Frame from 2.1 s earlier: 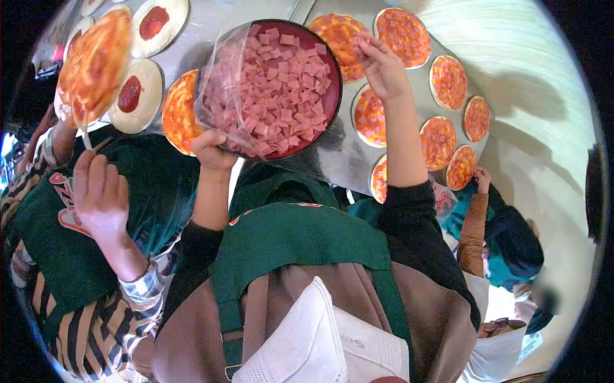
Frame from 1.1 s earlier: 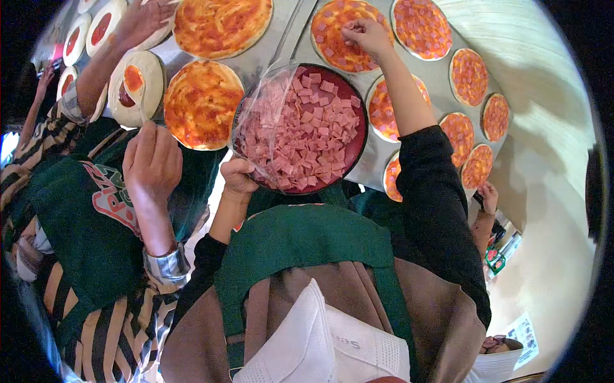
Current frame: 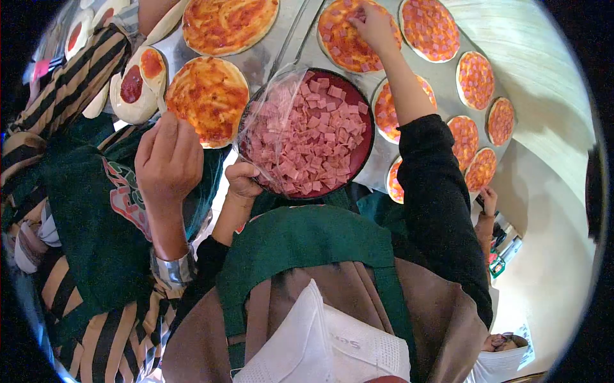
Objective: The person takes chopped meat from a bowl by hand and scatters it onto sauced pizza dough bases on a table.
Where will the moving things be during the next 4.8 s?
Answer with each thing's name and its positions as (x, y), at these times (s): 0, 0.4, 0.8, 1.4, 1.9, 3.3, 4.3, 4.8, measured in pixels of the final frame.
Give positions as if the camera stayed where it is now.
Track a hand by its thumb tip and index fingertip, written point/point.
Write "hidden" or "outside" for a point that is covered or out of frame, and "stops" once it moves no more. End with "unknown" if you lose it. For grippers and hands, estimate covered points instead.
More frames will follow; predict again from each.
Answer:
red bowl of chopped meat with plastic wrap: (306, 133) (307, 136) (307, 133) (300, 130) (294, 129) (290, 129) (284, 131) (283, 126)
handful of chopped meat: (357, 18) (375, 16) (397, 15) (398, 31) (397, 36) (369, 56) (384, 55) (393, 61)
left hand: (182, 128)/(176, 124) (163, 109)/(157, 99) (193, 141)/(211, 112) (245, 171)/(256, 130) (241, 171)/(252, 129) (238, 172)/(248, 131) (230, 174)/(242, 134) (229, 171)/(239, 129)
right hand: (352, 17)/(357, 12) (366, 16)/(370, 12) (395, 7)/(394, 3) (395, 28)/(396, 24) (398, 28)/(394, 24) (368, 54)/(368, 51) (378, 55)/(380, 53) (390, 60)/(387, 57)

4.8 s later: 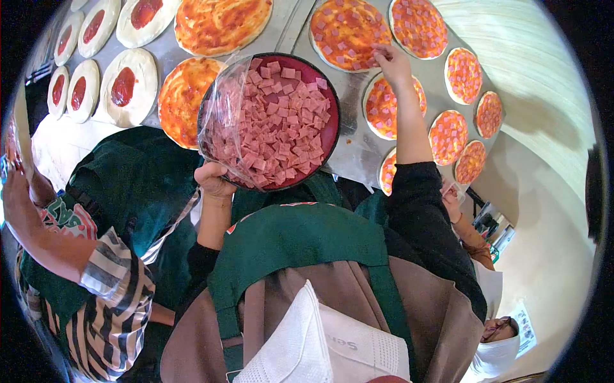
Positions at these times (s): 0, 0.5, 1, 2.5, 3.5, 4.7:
handful of chopped meat: (380, 54) (375, 50) (383, 48) (378, 27) (361, 30) (392, 37)
right hand: (376, 53)/(374, 50) (372, 52)/(373, 47) (379, 46)/(379, 42) (372, 29)/(375, 23) (357, 28)/(361, 22) (389, 37)/(390, 31)

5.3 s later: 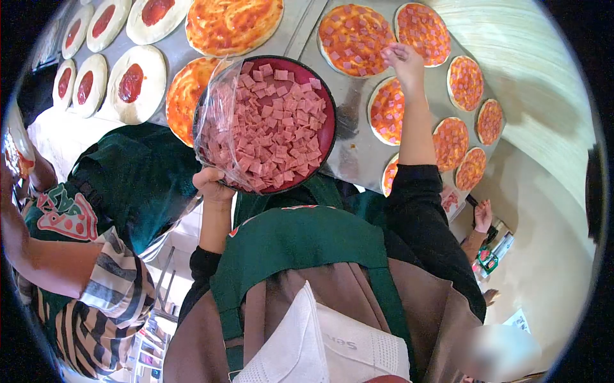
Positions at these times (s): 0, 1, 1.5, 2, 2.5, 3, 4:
red bowl of chopped meat with plastic wrap: (267, 124) (262, 127) (259, 129) (256, 129) (260, 129) (240, 148) (230, 174)
handful of chopped meat: (390, 54) (350, 28) (356, 26) (391, 40) (356, 46) (361, 53) hidden
right hand: (389, 50)/(390, 45) (346, 26)/(350, 23) (353, 23)/(357, 21) (387, 38)/(388, 39) (352, 45)/(356, 43) (364, 61)/(355, 53) (259, 190)/(252, 159)

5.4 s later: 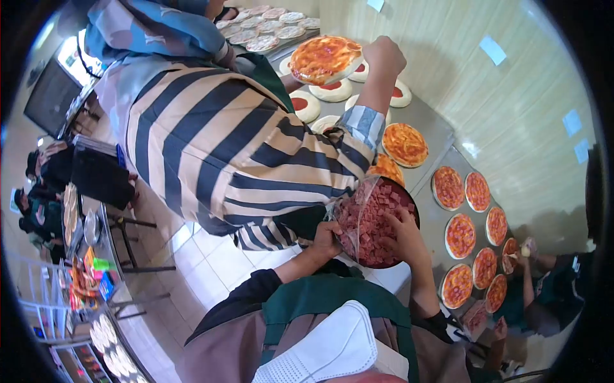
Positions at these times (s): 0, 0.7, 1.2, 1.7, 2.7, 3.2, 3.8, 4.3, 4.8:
red bowl of chopped meat with plastic wrap: (375, 221) (386, 196) (380, 194) (370, 192) (365, 195) (376, 190) (376, 168) (350, 158) (348, 160)
handful of chopped meat: hidden hidden (390, 198) (382, 190) (386, 185) (396, 184) (395, 162) (376, 155) (363, 154)
left hand: (339, 230)/(358, 214) (349, 197)/(372, 185) (343, 196)/(364, 186) (335, 196)/(355, 186) (329, 200)/(347, 189) (343, 197)/(356, 183) (342, 171)/(354, 160) (319, 166)/(329, 153) (318, 171)/(327, 156)
right hand: (385, 242)/(387, 214) (407, 212)/(412, 191) (389, 209)/(390, 191) (382, 194)/(383, 185) (381, 187)/(385, 180) (402, 180)/(400, 172) (400, 158)/(396, 153) (377, 146)/(373, 143) (370, 146)/(365, 142)

